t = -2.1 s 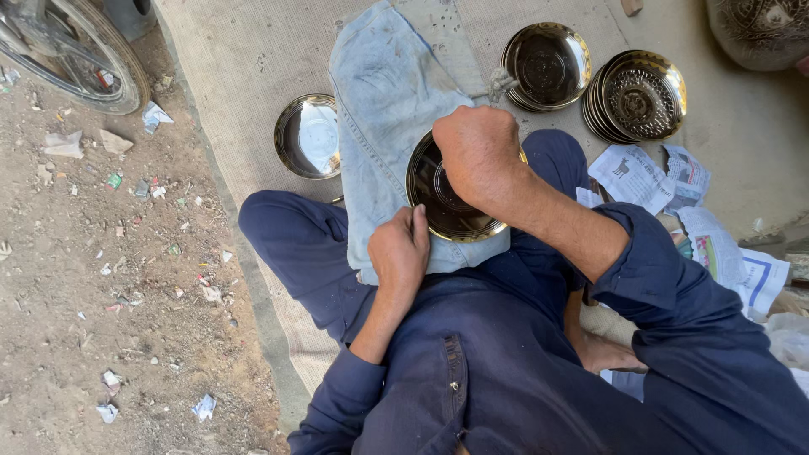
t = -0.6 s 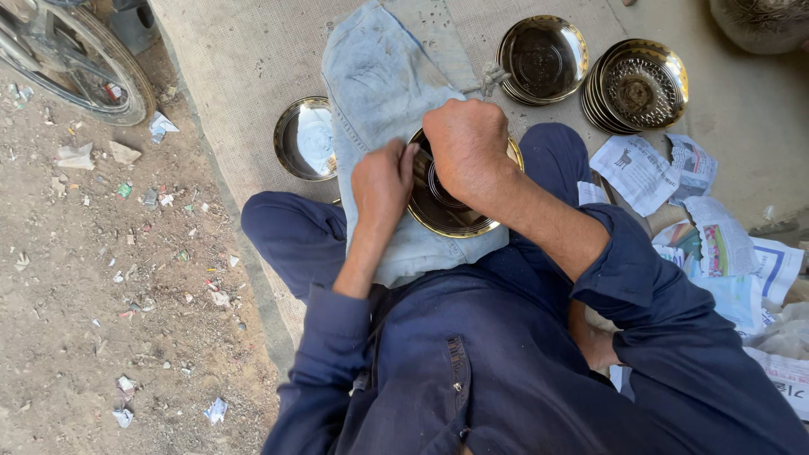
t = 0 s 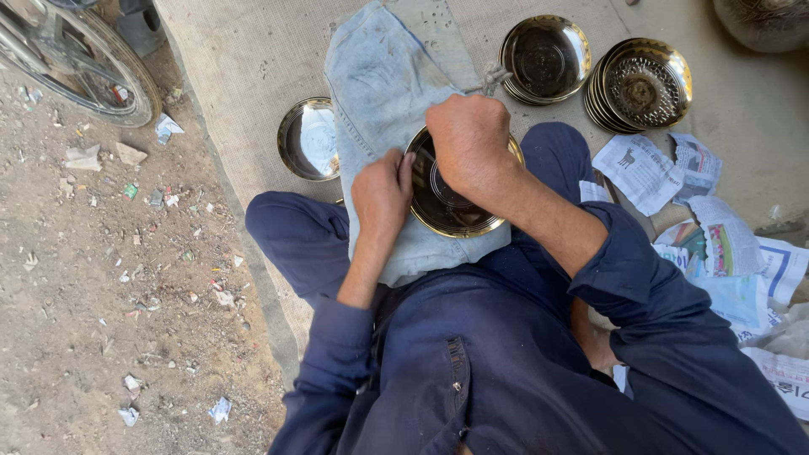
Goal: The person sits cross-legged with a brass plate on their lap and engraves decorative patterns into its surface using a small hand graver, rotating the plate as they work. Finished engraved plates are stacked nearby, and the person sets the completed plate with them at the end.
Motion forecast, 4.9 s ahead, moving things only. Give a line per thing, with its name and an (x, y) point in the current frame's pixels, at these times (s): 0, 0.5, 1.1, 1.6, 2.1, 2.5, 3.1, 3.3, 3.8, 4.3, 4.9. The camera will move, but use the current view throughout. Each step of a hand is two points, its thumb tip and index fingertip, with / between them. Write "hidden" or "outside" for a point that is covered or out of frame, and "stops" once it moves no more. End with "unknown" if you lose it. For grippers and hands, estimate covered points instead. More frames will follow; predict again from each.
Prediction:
dark brass plate: (464, 179) (476, 158) (320, 120) (298, 132) (396, 127) stops
dark brass plate: (547, 57) (547, 57) (547, 57) (548, 58) (574, 69) (504, 190) (527, 193) (530, 193) (529, 192) (546, 193) (555, 198)
metal engraving divider tool: hidden (517, 146) (607, 55) (544, 79) (733, 124) (615, 241) (671, 179) (676, 180) hidden hidden hidden
left hand: (411, 155)/(399, 172) (422, 175)/(415, 191) (311, 159)/(330, 170) (310, 180)/(299, 178) (381, 178)/(373, 160) (544, 194)/(503, 133) (600, 196)/(548, 121) (607, 195)/(554, 119) (598, 114)/(573, 118) (592, 127)/(558, 143) (574, 193)/(548, 216)
right hand: (453, 138)/(448, 132) (515, 141)/(530, 133) (600, 76)/(622, 47) (560, 96)/(564, 79) (698, 117)/(726, 109) (612, 255)/(605, 216) (676, 206)/(669, 160) (683, 211)/(675, 162) (654, 195)/(656, 183) (614, 212)/(605, 203) (624, 176)/(625, 172)

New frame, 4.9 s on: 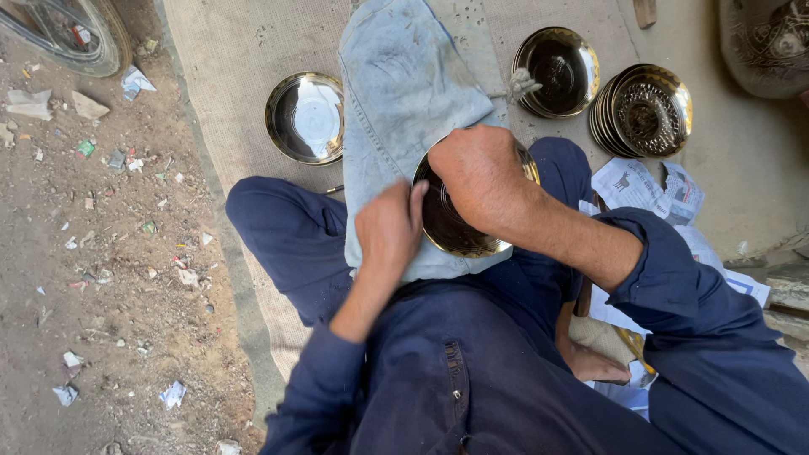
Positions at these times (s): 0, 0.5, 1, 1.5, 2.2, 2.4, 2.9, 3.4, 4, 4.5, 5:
dark brass plate: (475, 193) (460, 197) (446, 200) (438, 203) (429, 207) (430, 210) (418, 208) (191, 140) (240, 135) stops
dark brass plate: (557, 71) (557, 71) (557, 71) (557, 71) (557, 71) (557, 71) (557, 71) (557, 71) (509, 95) (505, 153) (353, 260)
metal engraving divider tool: hidden hidden hidden hidden hidden hidden (431, 199) (512, 217) (456, 118) (572, 186) (387, 299)
left hand: (424, 184)/(409, 201) (408, 210)/(398, 226) (393, 220)/(384, 239) (384, 224)/(375, 242) (372, 211)/(359, 227) (375, 175)/(361, 187) (363, 215)/(350, 237) (189, 170)/(208, 192) (261, 209)/(262, 207) (240, 209)/(247, 209) (353, 231)/(327, 194)
right hand: (455, 175)/(457, 172) (445, 172)/(443, 168) (430, 180)/(433, 171) (428, 176)/(427, 172) (418, 177)/(417, 173) (418, 183)/(416, 179) (429, 196)/(442, 182) (489, 210)/(506, 213) (474, 126)/(473, 114) (571, 161)/(558, 175) (395, 293)/(399, 277)

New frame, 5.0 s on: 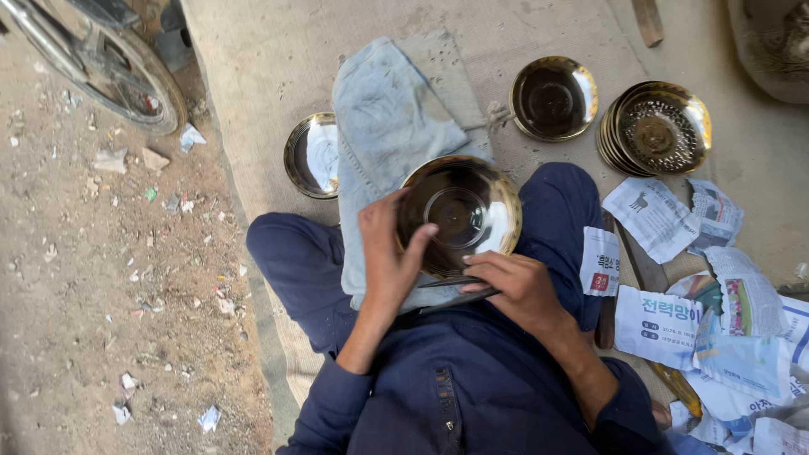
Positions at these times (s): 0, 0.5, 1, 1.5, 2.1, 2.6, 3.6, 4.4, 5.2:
dark brass plate: (459, 217) (399, 210) (384, 201) (377, 211) (395, 226) (375, 231) (396, 240) (406, 235) (426, 235)
metal engraving divider tool: (460, 289) (492, 223) (467, 220) (460, 224) hidden hidden hidden hidden hidden
left hand: (429, 225)/(405, 193) (461, 230)/(414, 172) (456, 233)/(414, 175) (447, 236)/(409, 178) (412, 184)/(395, 193) (386, 251)/(380, 270) (379, 231)/(371, 248) (385, 236)/(373, 249) (387, 235)/(377, 250)
right hand: (467, 284)/(471, 268) (491, 245)/(495, 204) (473, 244)/(468, 210) (465, 247)/(462, 208) (437, 266)/(438, 260) (411, 224)/(414, 221) (418, 221)/(419, 217) (414, 221)/(421, 212) (423, 211)/(432, 203)

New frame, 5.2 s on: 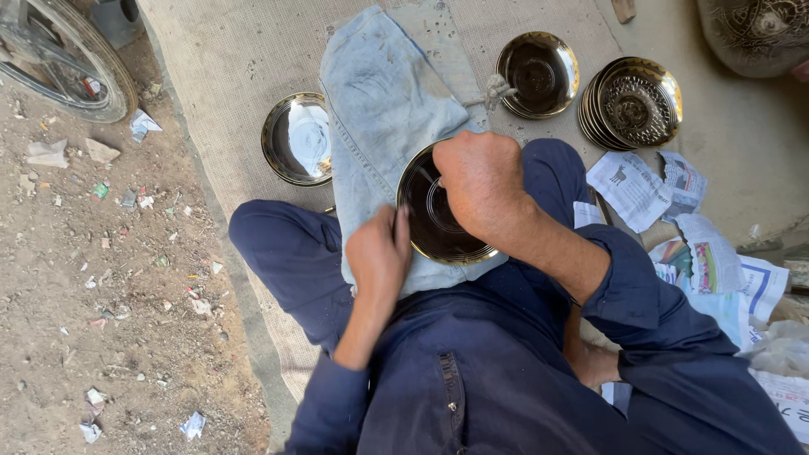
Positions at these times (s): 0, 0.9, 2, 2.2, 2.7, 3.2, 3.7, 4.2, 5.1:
dark brass plate: (460, 201) (269, 137) (300, 140) stops
dark brass plate: (537, 75) (537, 75) (507, 159) (455, 189) (460, 190) (457, 190) (458, 191) (457, 194) (451, 198)
metal engraving divider tool: hidden (570, 184) (539, 256) (487, 265) (497, 187) (485, 192) (480, 195) (475, 196) (408, 187)
left hand: (408, 206)/(396, 223) (264, 174)/(282, 180) (332, 208)/(328, 194) (424, 204)/(389, 165) (463, 203)/(412, 142) (459, 206)/(412, 143) (460, 209)/(413, 145) (460, 209)/(414, 145) (398, 185)/(388, 206)
right hand: (445, 179)/(455, 171) (554, 182)/(554, 196) (540, 225)/(534, 216) (484, 260)/(479, 244) (503, 216)/(503, 162) (489, 216)/(487, 179) (489, 222)/(485, 185) (485, 220)/(475, 183) (434, 189)/(436, 190)

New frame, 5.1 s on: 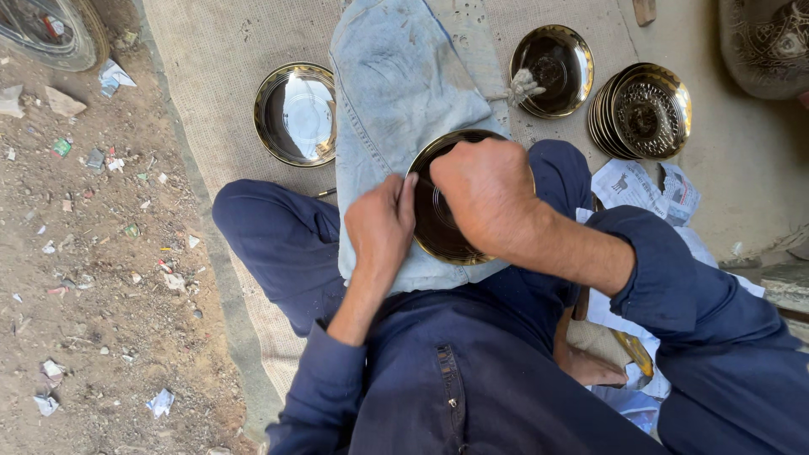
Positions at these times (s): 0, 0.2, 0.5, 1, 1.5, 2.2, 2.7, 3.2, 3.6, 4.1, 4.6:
dark brass plate: (470, 196) (467, 198) (472, 199) (469, 201) (470, 201) (465, 201) (464, 203) (462, 204) (264, 124) (303, 112) (303, 112)
dark brass plate: (552, 71) (552, 71) (552, 71) (552, 71) (552, 71) (552, 71) (552, 71) (552, 71) (552, 71) (558, 67) (533, 84)
metal engraving divider tool: (427, 181) (430, 182) hidden hidden hidden hidden hidden (498, 205) (557, 204) (522, 92) (556, 107)
left hand: (415, 177)/(400, 198) (413, 216)/(402, 236) (422, 158)/(406, 176) (422, 168)/(405, 182) (418, 170)/(402, 182) (411, 210)/(400, 229) (411, 200)/(397, 215) (417, 210)/(404, 228) (258, 168)/(277, 177) (329, 193)/(322, 184) (332, 216)/(328, 211)
right hand: (455, 185)/(457, 187) (467, 184)/(467, 182) (451, 188)/(465, 181) (458, 185)/(460, 185) (456, 183)/(462, 179) (450, 185)/(465, 174) (452, 184)/(472, 169) (524, 209)/(533, 195) (542, 211)/(554, 213) (527, 108)/(533, 84) (561, 98)/(565, 105)

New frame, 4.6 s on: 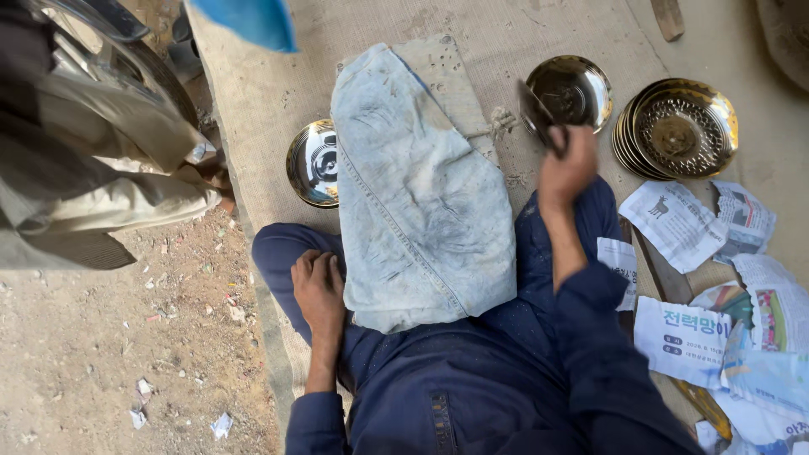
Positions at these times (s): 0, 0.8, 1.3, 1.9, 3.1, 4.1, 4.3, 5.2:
dark brass plate: (540, 118) (542, 166) (454, 236) (463, 233) stops
metal engraving divider tool: (552, 139) (539, 204) (478, 295) (483, 241) (448, 252) (448, 253) (449, 238) hidden
left hand: (333, 258)/(330, 254) (330, 280)/(294, 264) (362, 282)/(341, 261) (456, 250)/(388, 197) (454, 254)/(391, 199) (451, 252)/(389, 199) (450, 255)/(391, 203) (403, 205)/(389, 218)
right hand: (557, 130)/(562, 136) (533, 209)/(540, 210) (473, 310)/(472, 276) (483, 266)/(477, 225) (458, 277)/(449, 238) (458, 278)/(450, 239) (467, 264)/(449, 224) (432, 276)/(432, 274)

